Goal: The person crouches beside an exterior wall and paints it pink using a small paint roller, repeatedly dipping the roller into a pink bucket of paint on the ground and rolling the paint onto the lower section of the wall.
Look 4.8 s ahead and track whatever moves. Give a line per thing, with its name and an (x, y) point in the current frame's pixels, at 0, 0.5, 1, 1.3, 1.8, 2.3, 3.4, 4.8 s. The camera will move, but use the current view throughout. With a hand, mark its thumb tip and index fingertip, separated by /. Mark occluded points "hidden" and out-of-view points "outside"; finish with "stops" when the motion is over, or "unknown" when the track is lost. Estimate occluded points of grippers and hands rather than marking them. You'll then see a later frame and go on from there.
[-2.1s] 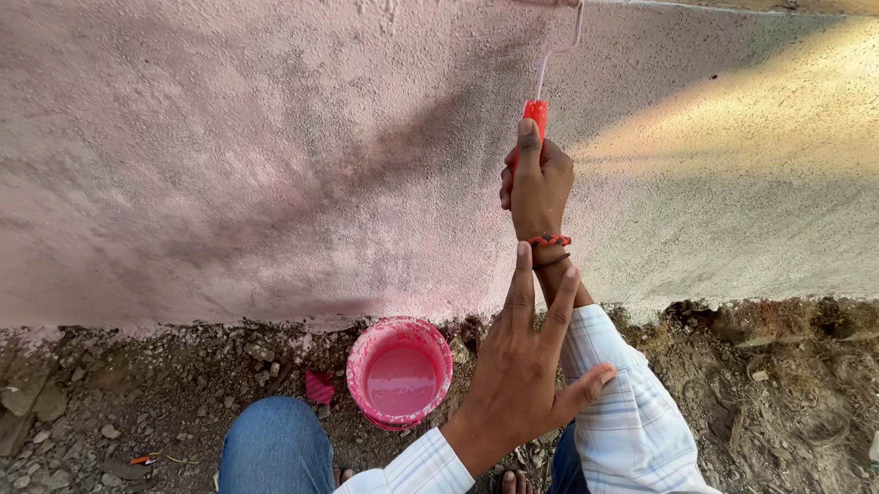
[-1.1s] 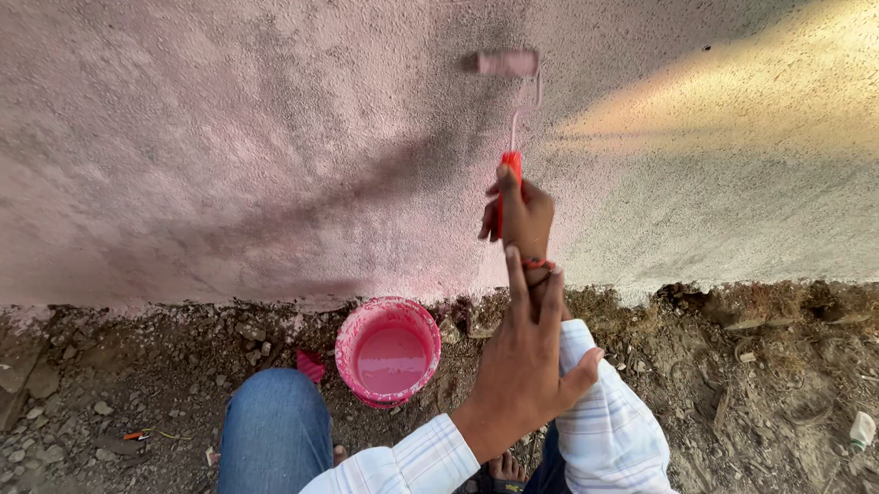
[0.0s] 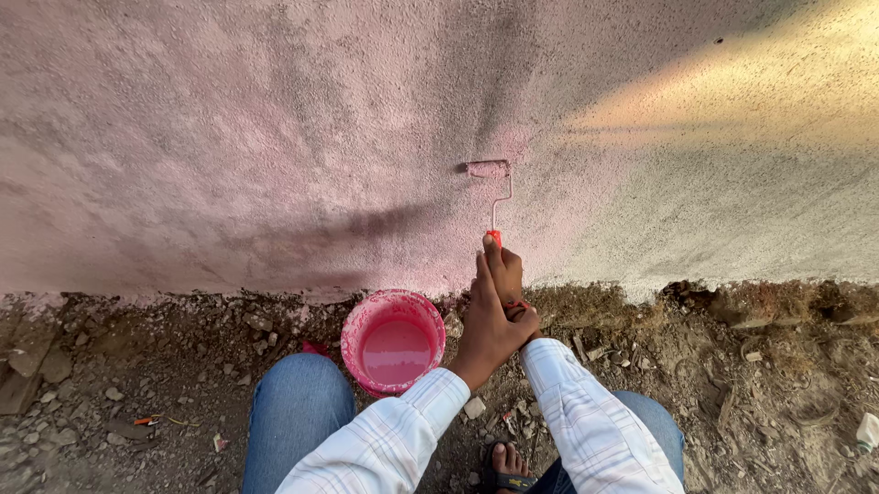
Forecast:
small paint roller with red handle: (493, 225) (510, 159) (496, 213) (494, 200) (494, 199) (483, 250) (472, 208) (464, 201)
left hand: (531, 312)/(476, 253) (535, 250)/(492, 187) (521, 277)/(490, 228) (511, 267)/(485, 226) (512, 268)/(491, 233) (497, 300)/(477, 269) (489, 270)/(469, 238) (522, 330)/(601, 226)
right hand: (487, 233)/(486, 263) (506, 175)/(495, 209) (492, 224)/(488, 256) (488, 217)/(483, 249) (489, 215)/(484, 248) (478, 263)/(474, 293) (469, 223)/(462, 244) (472, 220)/(456, 243)

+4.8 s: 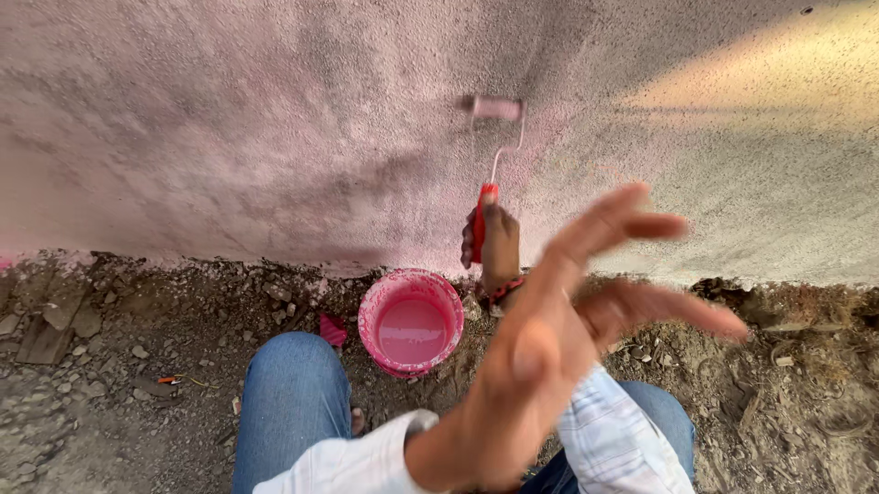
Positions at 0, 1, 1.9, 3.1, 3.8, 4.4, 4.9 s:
small paint roller with red handle: (492, 181) (501, 152) (492, 199) (435, 340) (532, 218) (561, 156) (546, 172)
left hand: (563, 335)/(656, 221) (516, 234)/(495, 179) (487, 259)/(468, 225) (373, 311)/(361, 290) (373, 328)/(380, 272) (367, 355)/(367, 282) (372, 366)/(361, 291)
right hand: (498, 202)/(480, 225) (506, 188)/(501, 185) (493, 216)/(482, 222) (434, 342)/(434, 342) (564, 250)/(559, 231) (559, 200)/(539, 202) (541, 209)/(518, 221)

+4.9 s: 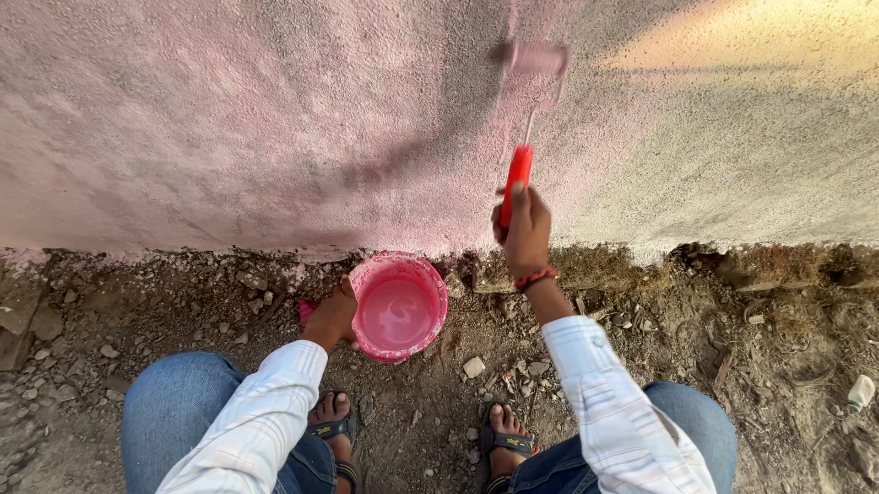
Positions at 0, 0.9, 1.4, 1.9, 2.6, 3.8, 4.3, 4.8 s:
small paint roller with red handle: (525, 143) (504, 247) (516, 196) (493, 267) (496, 278) (519, 216) (554, 141) (545, 152)
left hand: (358, 349)/(341, 275) (345, 337)/(340, 273) (345, 328)/(338, 275) (340, 348)/(334, 280) (340, 338)/(334, 278) (341, 330)/(336, 274) (343, 303)/(337, 267) (343, 307)/(339, 268)
right hand: (520, 182)/(498, 195) (503, 261)/(490, 280) (513, 214)/(493, 226) (493, 275)/(483, 288) (495, 289)/(486, 300) (532, 224)/(521, 229) (561, 183)/(537, 191) (541, 186)/(520, 196)

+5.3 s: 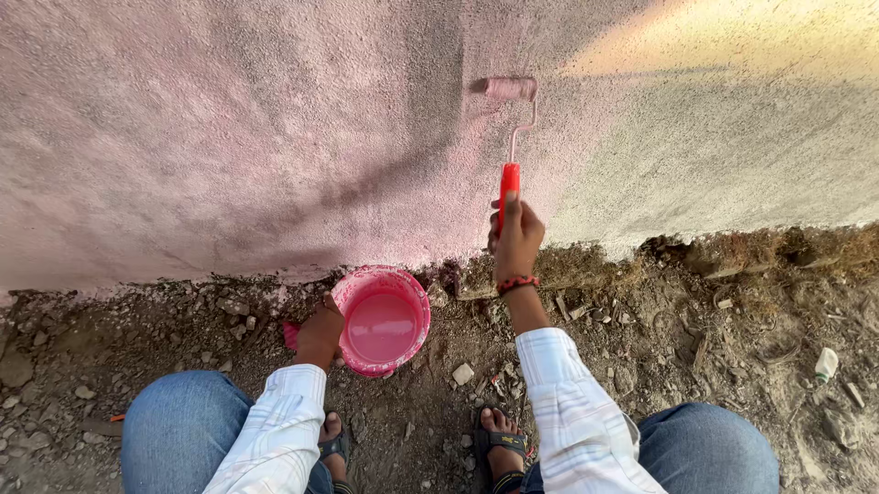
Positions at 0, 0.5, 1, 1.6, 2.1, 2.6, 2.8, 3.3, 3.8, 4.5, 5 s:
small paint roller with red handle: (512, 161) (525, 156) (541, 108) (545, 89) (647, 16) outside outside (652, 3) outside (608, 91) (441, 136)
right hand: (513, 186)/(492, 201) (532, 182)/(508, 196) (537, 146)/(512, 164) (545, 121)/(519, 145) (665, 52)/(679, 46) (640, 10)/(668, 8) (650, 21)/(674, 7) (674, 31)/(704, 33) (629, 24)/(654, 31) (624, 121)/(644, 100) (463, 164)/(485, 154)

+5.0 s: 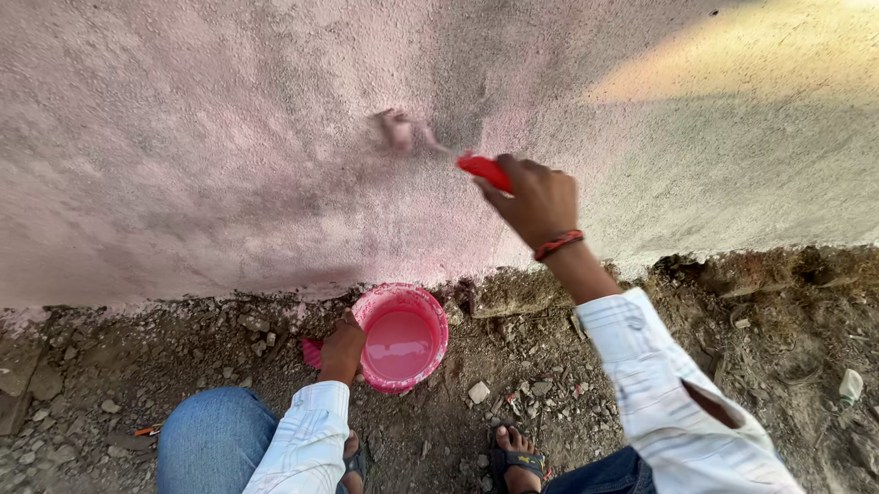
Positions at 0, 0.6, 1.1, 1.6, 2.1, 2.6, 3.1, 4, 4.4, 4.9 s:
small paint roller with red handle: (459, 159) (484, 173) (587, 191) (481, 186) (503, 206) (498, 226) (439, 231) (515, 207) (552, 212) (596, 217)
left hand: (353, 328)/(342, 304) (356, 326)/(343, 303) (355, 337)/(344, 306) (351, 332)/(341, 304) (352, 337)/(342, 303) (351, 336)/(342, 304) (355, 346)/(346, 307) (348, 359)/(342, 306) (349, 335)/(339, 306) (348, 338)/(338, 304)
right hand: (480, 186)/(501, 176) (501, 196)/(518, 193) (595, 213)/(619, 214) (494, 207)/(516, 194) (513, 222)/(511, 212) (503, 240)/(527, 237) (451, 243)/(475, 235) (527, 219)/(545, 226) (561, 220)/(567, 226) (600, 228)/(613, 238)

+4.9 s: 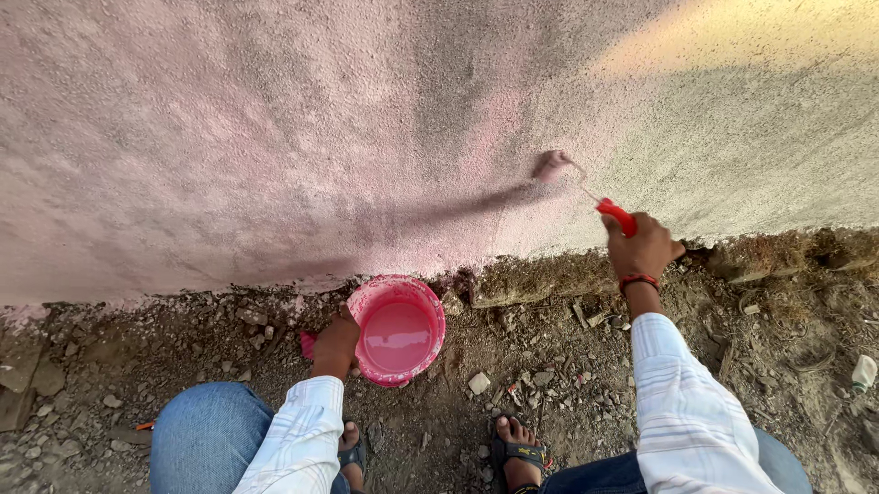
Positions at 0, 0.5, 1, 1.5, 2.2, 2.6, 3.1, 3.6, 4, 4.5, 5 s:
small paint roller with red handle: (599, 203) (509, 161) (488, 146) (449, 319) (482, 326) (500, 329) (503, 339) (503, 298) (611, 108) (577, 126) (593, 55)
pink paint bucket: (396, 329) (397, 331) (397, 330) (397, 323) (454, 345) (473, 344) (449, 339) (431, 346) (418, 346) (415, 356) (414, 362)
left hand: (347, 330)/(337, 296) (345, 344)/(340, 297) (348, 336)/(341, 293) (373, 340)/(357, 325) (414, 349)/(415, 334) (438, 344)/(437, 329) (418, 342)/(410, 330) (399, 344)/(403, 330) (382, 350)/(382, 341) (378, 363)/(371, 347) (376, 371)/(359, 351)
right hand: (602, 214)/(616, 225) (526, 179)/(538, 176) (498, 169)/(513, 183) (466, 320)/(473, 317) (446, 346)/(454, 346) (507, 333)/(518, 336) (528, 350)/(530, 333) (530, 315)/(526, 309) (632, 159)/(619, 141) (576, 173)/(561, 171) (592, 109)/(570, 114)

